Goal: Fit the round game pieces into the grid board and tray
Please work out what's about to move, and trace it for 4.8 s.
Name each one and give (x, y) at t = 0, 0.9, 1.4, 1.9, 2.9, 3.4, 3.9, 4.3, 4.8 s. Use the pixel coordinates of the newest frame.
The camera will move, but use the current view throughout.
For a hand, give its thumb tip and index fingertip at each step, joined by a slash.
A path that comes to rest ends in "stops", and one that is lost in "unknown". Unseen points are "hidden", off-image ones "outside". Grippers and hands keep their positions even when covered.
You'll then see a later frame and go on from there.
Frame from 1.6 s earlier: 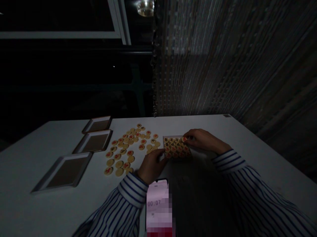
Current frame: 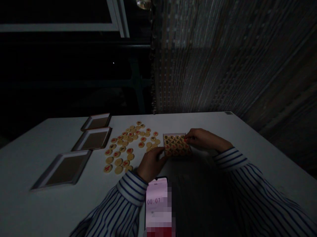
left hand: (167, 156)/(170, 149) (167, 157)/(169, 149) (167, 156)/(169, 149) (168, 157)/(169, 149) (166, 153)/(165, 153) (166, 153)/(165, 153) (164, 148)/(167, 141) (159, 150)/(160, 148) (131, 140)/(133, 135)
right hand: (187, 141)/(184, 140) (187, 141)/(184, 141) (187, 142)/(184, 140) (188, 140)/(184, 138) (185, 136)/(181, 136) (184, 145)/(177, 138) (187, 142)/(181, 141) (182, 145)/(179, 145) (170, 132)/(161, 130)

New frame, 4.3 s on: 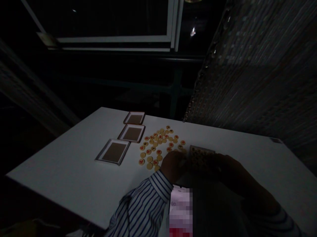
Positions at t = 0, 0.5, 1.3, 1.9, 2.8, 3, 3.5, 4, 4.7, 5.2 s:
round wooden game piece with red character: (159, 152) (159, 152) (159, 152) (159, 152) (162, 147) (165, 147) (172, 150) (180, 153) (187, 153) (189, 154)
left hand: (187, 162)/(187, 160) (165, 146)/(166, 142) (157, 154)/(160, 149) (157, 154)/(160, 150) (162, 149)/(164, 142) (164, 150)/(166, 144) (171, 153)/(173, 147) (180, 156)/(181, 151) (189, 155)/(186, 153) (190, 156)/(188, 155)
right hand: (212, 165)/(207, 164) (204, 151)/(194, 146) (180, 152)/(175, 149) (179, 153)/(174, 151) (185, 152)/(179, 146) (191, 149)/(185, 145) (208, 149)/(199, 142) (206, 153)/(198, 147) (196, 161)/(192, 155) (195, 160)/(192, 159)

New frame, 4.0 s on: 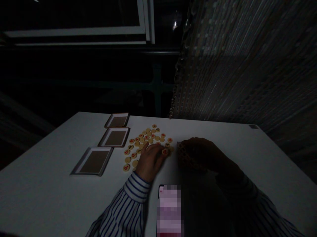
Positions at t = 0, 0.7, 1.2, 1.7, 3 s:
round wooden game piece with red character: (165, 152) (172, 152) (174, 152) (176, 155) (190, 141)
left hand: (165, 155)/(166, 150) (174, 154)/(171, 152) (175, 154)/(173, 153) (174, 154)/(175, 154) (175, 157)/(176, 155)
right hand: (191, 149)/(183, 144) (182, 158)/(178, 153) (181, 157)/(178, 157) (179, 157)/(179, 159) (193, 147)/(189, 138)

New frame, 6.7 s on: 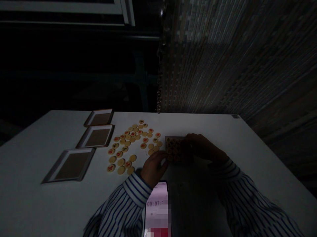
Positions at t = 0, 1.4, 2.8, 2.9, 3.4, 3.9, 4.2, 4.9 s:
left hand: (168, 162)/(171, 156) (164, 161)/(167, 155) (116, 155)/(116, 150) (118, 155)/(117, 150) (119, 155)/(120, 150) (120, 156)/(121, 151) (119, 155)/(120, 150) (118, 154)/(118, 147)
right hand: (188, 146)/(185, 146) (192, 137)/(190, 138) (154, 149)/(154, 149) (151, 150)/(151, 149) (141, 155)/(139, 153) (141, 157)/(138, 154) (141, 157)/(139, 157) (147, 162)/(143, 158)

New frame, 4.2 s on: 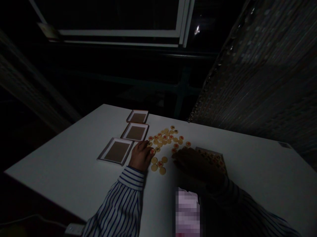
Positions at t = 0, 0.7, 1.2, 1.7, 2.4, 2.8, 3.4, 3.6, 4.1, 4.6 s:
round wooden game piece with red character: (153, 151) (156, 149) (166, 152) (177, 156) (189, 157) (194, 156) (198, 157) (198, 157) (199, 157) (201, 158)
left hand: (153, 153)/(153, 149) (156, 152)/(156, 146) (166, 157)/(166, 150) (178, 159)/(178, 153) (190, 160)/(189, 153) (195, 159)/(193, 152) (202, 160)/(198, 155) stops
right hand: (177, 161)/(174, 160) (183, 167)/(178, 163) (188, 173)/(182, 167) (196, 171)/(191, 164) (217, 163)/(210, 158) (218, 163)/(211, 155) (213, 163)/(208, 155) (209, 162)/(204, 154) (205, 164)/(205, 162) (205, 163)/(200, 158)

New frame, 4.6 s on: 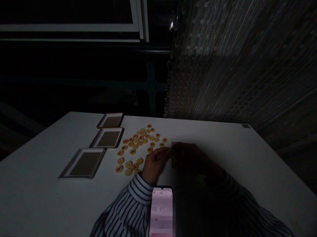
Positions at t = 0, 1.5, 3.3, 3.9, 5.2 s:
left hand: (170, 153)/(170, 149) (175, 167)/(177, 157) (172, 168)/(176, 157) stops

